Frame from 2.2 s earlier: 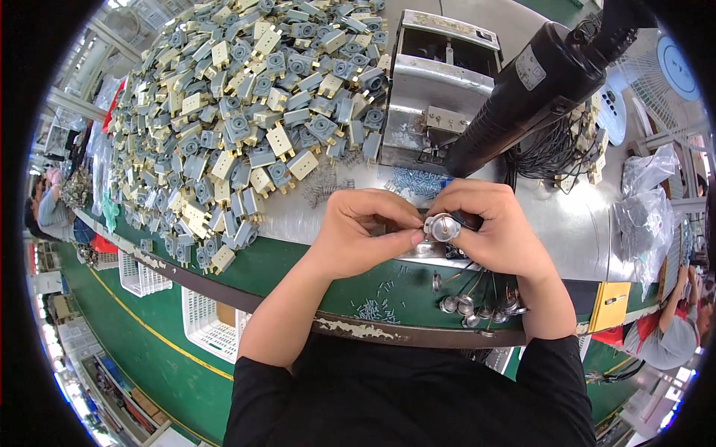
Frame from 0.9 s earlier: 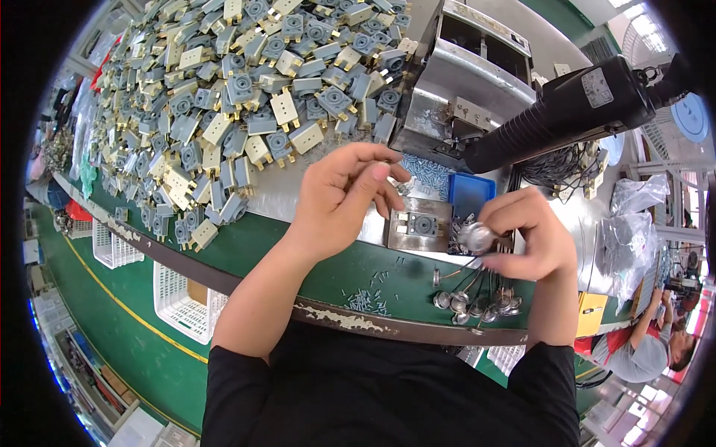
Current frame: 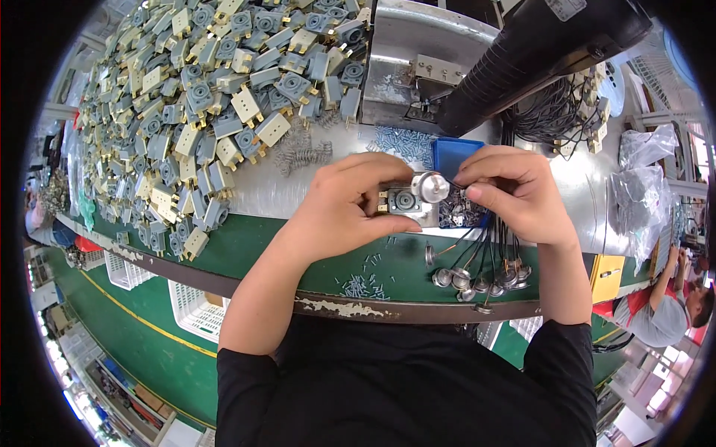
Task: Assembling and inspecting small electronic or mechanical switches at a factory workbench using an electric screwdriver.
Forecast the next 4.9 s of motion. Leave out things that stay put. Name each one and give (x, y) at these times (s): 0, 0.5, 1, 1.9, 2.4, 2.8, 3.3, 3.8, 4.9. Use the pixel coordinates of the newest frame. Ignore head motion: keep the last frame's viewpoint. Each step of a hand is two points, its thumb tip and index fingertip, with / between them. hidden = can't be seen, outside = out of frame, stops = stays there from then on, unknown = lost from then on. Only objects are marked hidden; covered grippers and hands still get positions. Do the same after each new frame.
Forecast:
black electric screwdriver: (537, 56) (537, 56) (537, 56) (537, 56) (537, 56) (537, 56) (537, 56) (537, 56) (564, 13)
round metal sensor capsule with black lead: (432, 187) (408, 201) (409, 202) (411, 201) (410, 197) (414, 195) (413, 198) (414, 200) hidden
left hand: (410, 224)/(407, 186) (411, 216)/(410, 187) (412, 216)/(414, 185) (411, 217)/(417, 188) (414, 213)/(418, 187) stops
right hand: (468, 192)/(461, 184) (445, 194)/(437, 188) (455, 202)/(436, 192) (451, 194)/(440, 186) (451, 181)/(443, 169) (446, 196)/(437, 186) (434, 193)/(428, 161) (527, 158)/(552, 142) (668, 71)/outside

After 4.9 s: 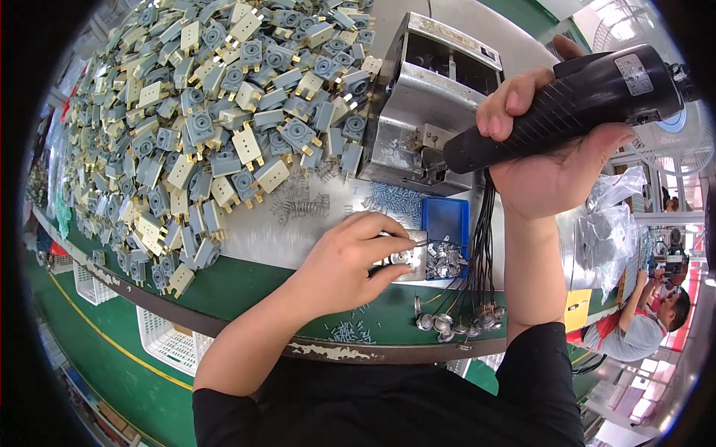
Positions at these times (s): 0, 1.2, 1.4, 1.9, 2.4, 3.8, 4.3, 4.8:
black electric screwdriver: (568, 107) (539, 212) (528, 217) (526, 257) (563, 204) (534, 190) (504, 216) (477, 255)
right hand: (646, 159)/(552, 31) (629, 281)/(522, 106) (615, 291)/(506, 118) (592, 341)/(505, 211) (651, 290)/(588, 88) (652, 268)/(505, 58) (609, 302)/(476, 107) (569, 353)/(466, 175)

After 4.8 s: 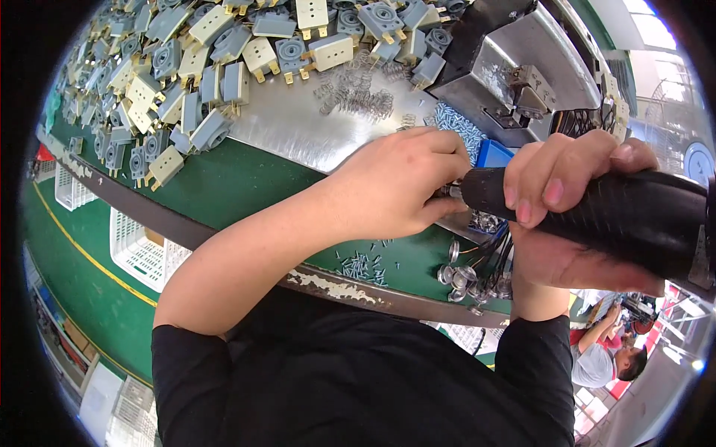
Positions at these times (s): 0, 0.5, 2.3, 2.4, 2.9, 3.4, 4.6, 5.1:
black electric screwdriver: (593, 210) (624, 210) (600, 107) stops
round metal sensor capsule with black lead: (451, 191) (462, 192) (596, 220) hidden hidden hidden hidden hidden
grey and cream switch body: (445, 194) (447, 194) (585, 228) hidden hidden hidden hidden hidden
left hand: (453, 208)/(455, 181) (455, 209)/(466, 181) (463, 247)/(482, 188) (458, 265)/(466, 203) (442, 275)/(455, 250) (445, 275)/(459, 260) (455, 276)/(473, 263) (475, 281)/(506, 270)
right hand: (643, 335)/(635, 126) (695, 334)/(679, 92) (574, 198)/(599, 186) (640, 126)/(644, 133) (609, 157)/(607, 158) (526, 210)/(528, 214) (520, 241)/(516, 248) (528, 240)/(520, 227)

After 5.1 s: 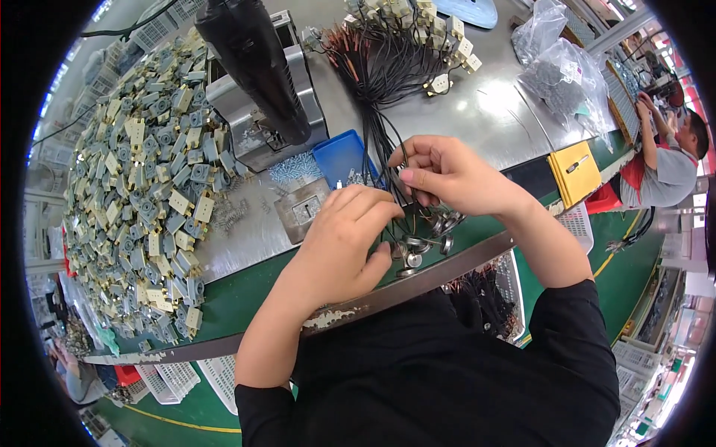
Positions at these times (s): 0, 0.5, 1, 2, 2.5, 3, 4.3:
round metal sensor capsule with black lead: hidden (380, 187) (261, 236) (286, 201) (301, 204) (328, 216) (274, 176)
left hand: (382, 246)/(397, 216) (391, 250)/(353, 162) (288, 240)/(272, 237) (285, 210)/(305, 184) (304, 214)/(304, 193) (336, 230)/(330, 215) (277, 180)/(281, 166)
right hand: (399, 175)/(392, 171) (393, 138)/(367, 115) (320, 209)/(300, 199) (312, 187)/(304, 175) (308, 214)/(318, 195) (319, 218)/(325, 194) (302, 170)/(279, 161)

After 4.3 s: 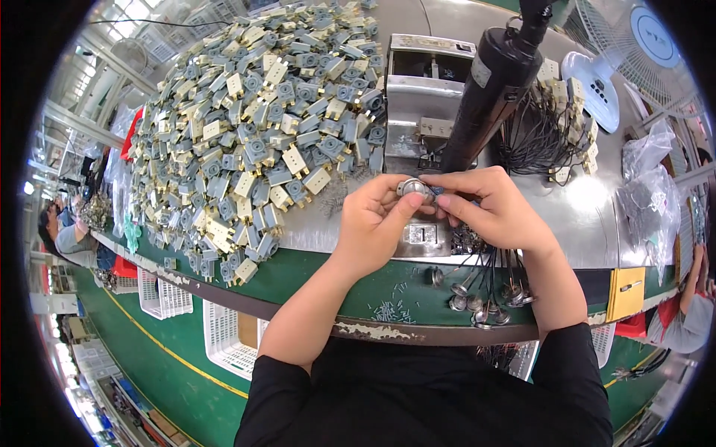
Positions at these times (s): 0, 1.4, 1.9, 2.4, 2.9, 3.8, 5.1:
round metal sensor capsule with black lead: (414, 191) (517, 208) (463, 222) (465, 215) (504, 196) (501, 203) (505, 216)
grey and cream switch body: hidden (293, 157) (297, 154) (290, 151) (382, 215) (414, 234) (423, 234)
left hand: (417, 196)/(422, 184) (314, 184)/(306, 170) (316, 188)/(316, 166) (291, 160)/(289, 140) (391, 233)/(380, 181) (412, 251)/(424, 225) (388, 211)/(387, 202)
right hand: (445, 200)/(424, 180) (487, 215)/(481, 199) (477, 223)/(470, 211) (481, 219)/(476, 206) (492, 210)/(492, 203) (497, 213)/(491, 206) (499, 221)/(479, 211)

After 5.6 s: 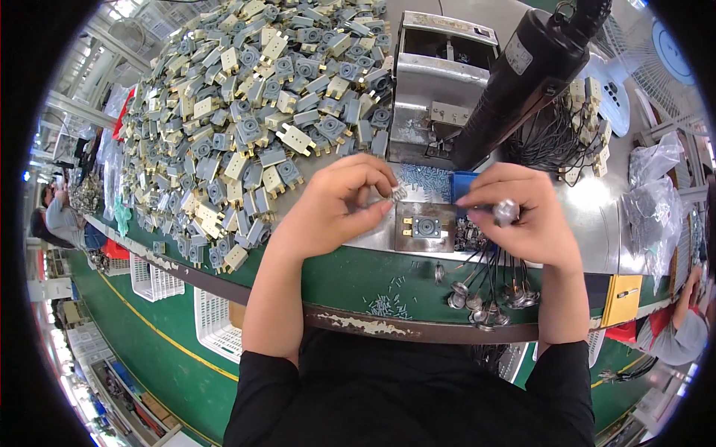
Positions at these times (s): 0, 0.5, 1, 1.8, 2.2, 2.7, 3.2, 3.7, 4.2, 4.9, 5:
round metal sensor capsule with black lead: (506, 212) (469, 201) (466, 196) (471, 202) (474, 199) (470, 206) (467, 206) stops
small coil spring: (397, 194) (419, 205) (425, 192) (426, 189) (418, 182) (426, 191) stops
left hand: (384, 207)/(382, 196) (405, 219)/(408, 207) (406, 200)/(405, 178) (415, 202)/(405, 173) (410, 188)/(402, 161) (419, 200)/(413, 173) (417, 203)/(404, 171) (413, 198)/(402, 166) (419, 208)/(406, 180) (418, 203)/(407, 176) (418, 202)/(407, 176)
right hand: (480, 219)/(466, 206) (438, 221)/(436, 197) (441, 203)/(438, 188) (442, 201)/(444, 186) (445, 200)/(442, 183) (441, 207)/(438, 188) (445, 207)/(443, 192) (437, 213)/(440, 196) (440, 210)/(441, 202) (446, 204)/(440, 193) (444, 203)/(441, 190)

